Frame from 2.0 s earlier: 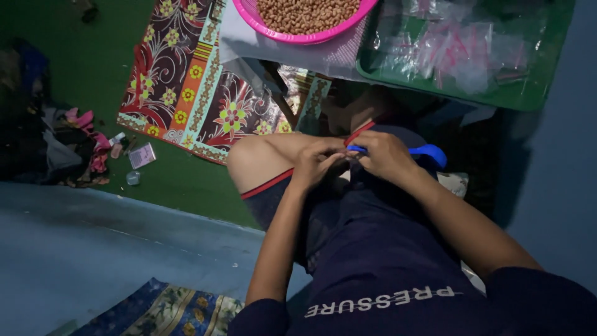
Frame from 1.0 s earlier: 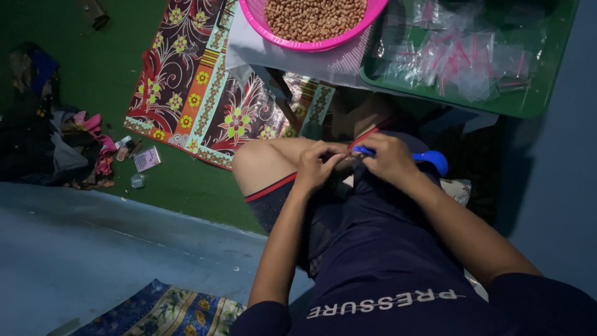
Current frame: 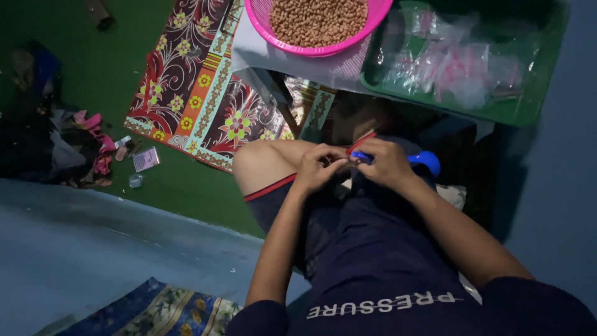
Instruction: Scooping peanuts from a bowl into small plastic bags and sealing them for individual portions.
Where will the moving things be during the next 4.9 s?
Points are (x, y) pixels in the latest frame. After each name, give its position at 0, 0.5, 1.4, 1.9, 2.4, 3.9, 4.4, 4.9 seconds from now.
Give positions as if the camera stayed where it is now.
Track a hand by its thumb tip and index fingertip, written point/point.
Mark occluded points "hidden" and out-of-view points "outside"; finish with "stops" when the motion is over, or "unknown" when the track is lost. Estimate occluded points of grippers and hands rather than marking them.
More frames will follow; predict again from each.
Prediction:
blue plastic ladle: (409, 160) (404, 158) (465, 102) (507, 64) (506, 72) (365, 154) (377, 140) (409, 146)
small clear zip bag: hidden hidden hidden hidden (432, 34) (341, 158) (348, 141) (343, 147)
left hand: (347, 162)/(344, 157) (344, 164)/(341, 159) (336, 166)/(336, 168) (344, 167)/(344, 170) (342, 168)/(342, 173) (356, 176)/(354, 150) (342, 153)/(339, 147) (346, 158)/(339, 135)

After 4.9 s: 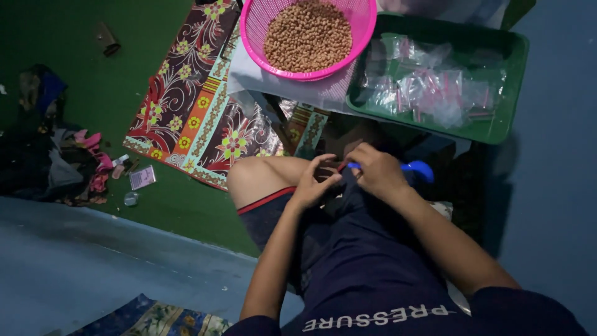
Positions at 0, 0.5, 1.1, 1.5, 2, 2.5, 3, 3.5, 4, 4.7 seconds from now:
blue plastic ladle: (401, 168) (394, 171) (397, 178) (398, 179) (400, 178) (403, 176) (413, 181) (391, 161) (400, 164) (375, 43)
small clear zip bag: (339, 168) (339, 174) (349, 160) (349, 162) (338, 164) (347, 173) (349, 174) (326, 165) (326, 160) (305, 141)
left hand: (342, 179)/(335, 157) (341, 180)/(339, 174) (339, 172)/(337, 168) (343, 173)/(342, 168) (347, 179)/(344, 175) (342, 179)/(343, 169) (340, 179)/(346, 174) (331, 171)/(332, 164) (329, 163)/(329, 160) (306, 140)/(304, 140)
right hand: (355, 169)/(350, 161) (352, 180)/(345, 173) (350, 184)/(347, 168) (351, 178)/(348, 171) (354, 177)/(349, 169) (356, 173)/(359, 169) (363, 172)/(366, 168) (378, 151)/(375, 149) (437, 147)/(425, 157) (422, 41)/(403, 48)

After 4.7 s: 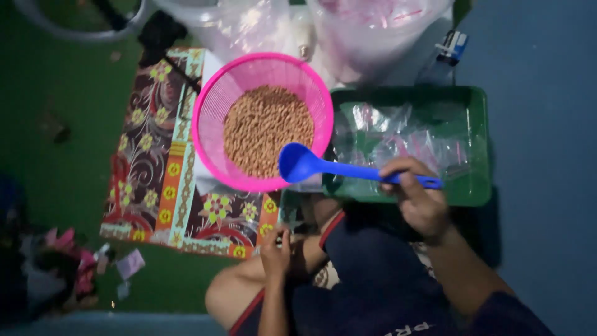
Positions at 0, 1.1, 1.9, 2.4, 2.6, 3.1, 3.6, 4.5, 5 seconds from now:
blue plastic ladle: (353, 172) (293, 132) (292, 144) (304, 146) (314, 146) (324, 153) (317, 187) (285, 243) (339, 255)
small clear zip bag: (287, 231) (285, 240) (277, 239) (274, 238) (262, 234) (270, 229) (270, 227) (276, 220) (275, 234)
left hand: (288, 230)/(286, 230) (283, 248)/(282, 243) (277, 242)/(277, 237) (275, 243)/(273, 240) (269, 238)/(267, 236) (270, 235)/(267, 231) (273, 232)/(259, 228) (274, 232)/(261, 220) (284, 231)/(274, 235)
right hand: (404, 174)/(383, 173) (308, 139)/(302, 127) (314, 155)/(308, 140) (326, 160)/(320, 143) (333, 159)/(327, 143) (335, 161)/(328, 144) (356, 203)/(345, 183) (319, 269)/(308, 261) (307, 267)/(299, 254)

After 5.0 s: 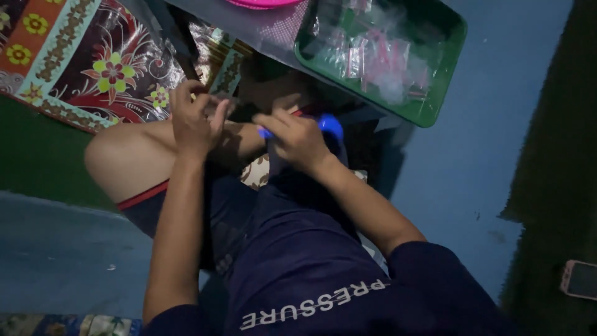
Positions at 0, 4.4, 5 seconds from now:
blue plastic ladle: (303, 129) hidden (402, 50)
left hand: (229, 103)/(215, 104) (254, 143)/(252, 135) (248, 147)/(247, 139)
right hand: (263, 135)/(259, 117) (430, 94)/(426, 70) (347, 48)/(347, 42)

